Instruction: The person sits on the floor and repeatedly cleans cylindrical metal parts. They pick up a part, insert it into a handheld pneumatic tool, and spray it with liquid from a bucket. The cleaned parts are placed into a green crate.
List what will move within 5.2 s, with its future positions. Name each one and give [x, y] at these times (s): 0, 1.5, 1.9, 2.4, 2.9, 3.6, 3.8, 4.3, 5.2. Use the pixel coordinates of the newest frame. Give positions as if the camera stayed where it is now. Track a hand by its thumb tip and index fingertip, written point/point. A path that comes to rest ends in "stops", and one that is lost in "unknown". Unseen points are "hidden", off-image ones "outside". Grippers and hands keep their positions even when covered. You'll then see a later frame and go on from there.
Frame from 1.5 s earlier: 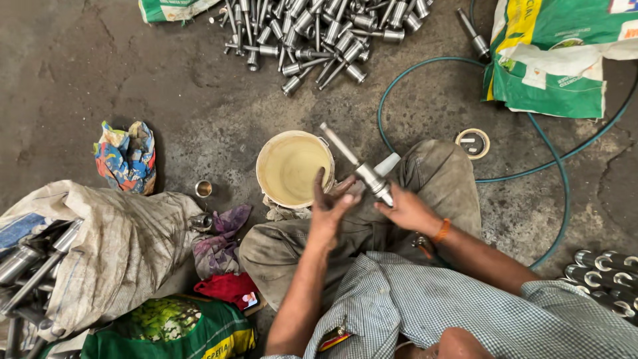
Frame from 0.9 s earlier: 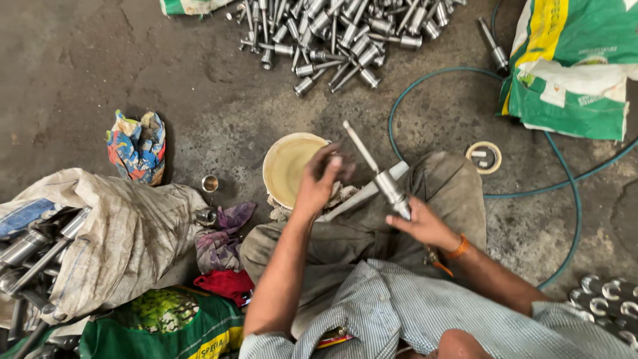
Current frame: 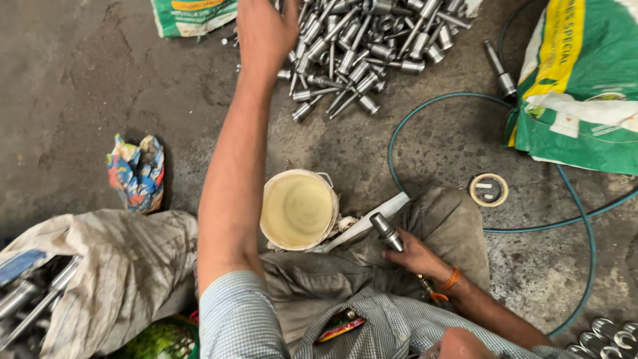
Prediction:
pneumatic tool with orange valve and teal hose: [393, 239] [425, 231] [418, 227] [393, 256] [359, 276] [369, 314] [373, 282] [400, 245] [409, 257]
steel cylindrical part with shaft: hidden hidden hidden outside [303, 263] [306, 287] [318, 252] [382, 189] [372, 209]
left hand: outside outside outside outside [332, 270]/[344, 263] [278, 292]/[278, 219] [264, 293]/[281, 224] [382, 312]/[371, 273] [383, 257]/[406, 244]
right hand: [382, 255]/[384, 237] [412, 234]/[425, 241] [406, 232]/[415, 235] [375, 266]/[389, 263] [360, 293]/[362, 262] [361, 332]/[351, 298] [360, 310]/[354, 283] [383, 259]/[384, 245] [403, 270]/[407, 277]

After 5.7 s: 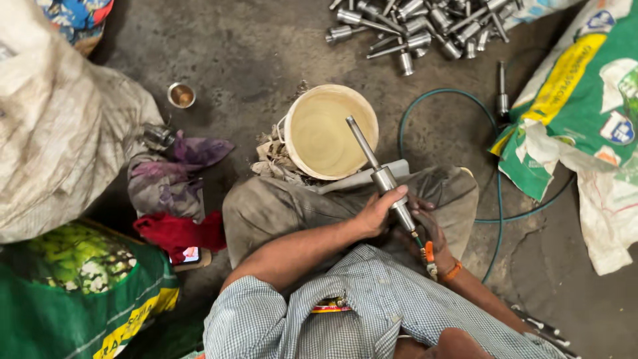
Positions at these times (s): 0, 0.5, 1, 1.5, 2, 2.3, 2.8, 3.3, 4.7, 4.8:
pneumatic tool with orange valve and teal hose: [407, 219] [395, 208] [393, 205] [393, 198] [401, 176] [403, 164] [394, 152] [380, 144] [383, 193] [395, 205]
steel cylindrical part with shaft: [375, 164] [360, 156] [358, 155] [354, 153] [352, 143] [350, 139] [341, 132] [333, 128] [348, 135] [365, 143]
left hand: [404, 188]/[413, 205] [383, 171]/[397, 186] [379, 168]/[398, 185] [371, 163]/[398, 182] [374, 157]/[399, 162] [381, 157]/[401, 161] [376, 153]/[389, 156] [368, 148]/[378, 147] [358, 139]/[371, 157] [374, 152]/[387, 168]
right hand: [401, 235]/[413, 212] [397, 245]/[401, 199] [397, 243]/[399, 197] [399, 234]/[398, 190] [436, 189]/[405, 167] [446, 169]/[397, 168] [437, 153]/[390, 159] [413, 140]/[384, 140] [408, 225]/[427, 217] [411, 226]/[421, 208]

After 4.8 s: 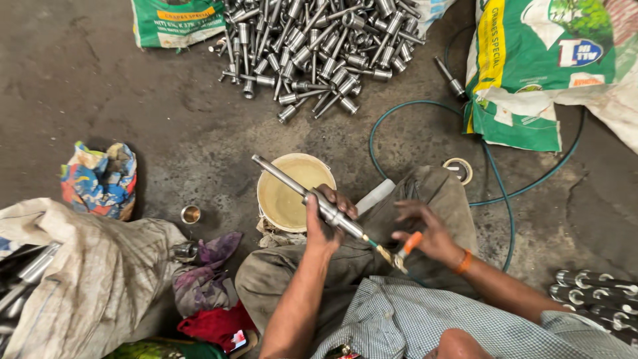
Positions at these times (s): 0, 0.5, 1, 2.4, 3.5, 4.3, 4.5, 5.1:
pneumatic tool with orange valve and teal hose: [353, 228] [399, 261] [405, 238] [403, 245] [398, 239] [417, 210] [421, 214] [418, 225]
steel cylindrical part with shaft: [302, 190] [362, 211] [371, 200] [365, 205] hidden hidden hidden hidden
left hand: [310, 194]/[333, 201] [388, 219]/[385, 213] [379, 218]/[368, 201] [358, 177]/[352, 176] [304, 169]/[301, 153] outside outside outside
right hand: [393, 239]/[396, 218] [390, 263]/[378, 269] [384, 244]/[380, 232] [394, 260]/[381, 240] [395, 255]/[394, 247] [414, 217]/[420, 223] [415, 221]/[426, 227] [409, 232]/[416, 235]

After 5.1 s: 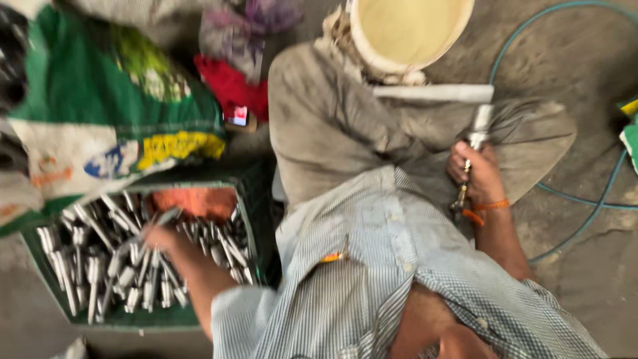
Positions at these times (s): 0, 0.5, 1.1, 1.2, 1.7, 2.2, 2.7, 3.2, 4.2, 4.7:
pneumatic tool with orange valve and teal hose: [475, 145] [434, 140] [430, 136] [430, 140] [422, 130] [425, 132] [424, 124] [430, 124] [457, 154] [461, 146]
steel cylindrical part with shaft: [146, 233] [198, 161] [421, 79] [431, 92] [419, 81] [425, 80] [422, 72] [425, 64] [464, 90] [471, 84]
left hand: [132, 208]/[147, 209] [121, 140]/[161, 127] [412, 63]/[456, 62] [414, 66]/[474, 53] [405, 69]/[436, 19] [397, 49]/[420, 4] [402, 54]/[433, 15] [473, 64]/[461, 37] [316, 285]/[418, 283] [434, 129]/[436, 96]
right hand: [460, 144]/[462, 151] [415, 149]/[422, 138] [408, 141]/[414, 121] [410, 151]/[411, 130] [404, 141]/[410, 130] [407, 143]/[408, 131] [405, 131]/[411, 121] [408, 134]/[411, 121] [436, 160]/[443, 152] [434, 145]/[446, 138]

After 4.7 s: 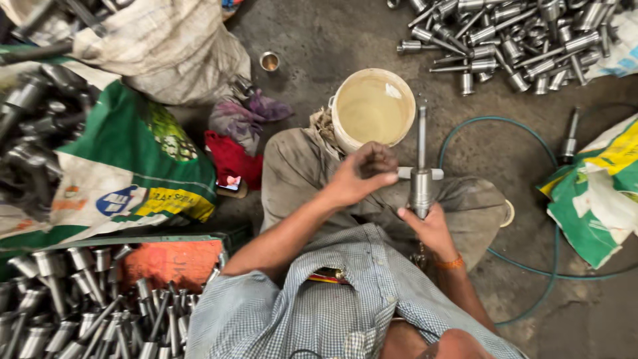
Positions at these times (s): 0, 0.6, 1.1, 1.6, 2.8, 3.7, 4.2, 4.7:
pneumatic tool with orange valve and teal hose: [422, 212] [419, 204] [445, 204] [440, 194] [458, 188] [423, 204] [406, 193] [405, 188]
steel cylindrical part with shaft: [422, 165] [422, 155] [471, 162] [468, 154] [494, 154] [424, 146] [394, 146] [388, 145]
left hand: [395, 185]/[395, 164] [434, 174]/[415, 137] [416, 242]/[429, 209] [404, 231]/[421, 214] [423, 232]/[430, 227] [433, 182]/[434, 193] [412, 170]/[420, 182] [406, 164]/[419, 178]
right hand: [400, 211]/[409, 206] [404, 203]/[410, 208] [440, 191]/[436, 198] [432, 182]/[434, 194] [445, 176]/[445, 193] [417, 202]/[436, 188] [398, 233]/[413, 190] [398, 226]/[410, 183]

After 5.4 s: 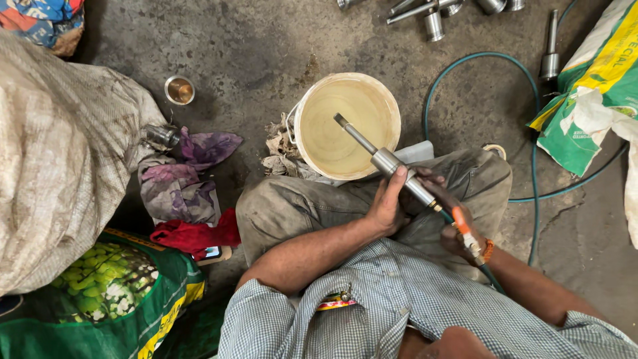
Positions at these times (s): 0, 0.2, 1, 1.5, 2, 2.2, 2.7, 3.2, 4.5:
pneumatic tool with orange valve and teal hose: [424, 194] [427, 182] [429, 151] [407, 136] [396, 130] [396, 131] [420, 153] [400, 180] [427, 177]
steel cylindrical part with shaft: [374, 151] [375, 145] [367, 129] [356, 121] [348, 117] [348, 117] [365, 122] [368, 123] [419, 125]
left hand: [401, 168]/[426, 174] [399, 167]/[425, 163] [404, 162]/[417, 153] [394, 155]/[407, 149] [389, 150]/[401, 134] [389, 150]/[400, 134] [369, 129]/[397, 130] [379, 128]/[390, 139] [421, 184]/[398, 136]
right hand: [445, 225]/[428, 184] [466, 212]/[432, 172] [491, 153]/[419, 165] [466, 136]/[413, 144] [445, 128]/[406, 133] [443, 131]/[404, 141] [462, 171]/[422, 155] [436, 203]/[450, 200] [405, 183]/[416, 176]

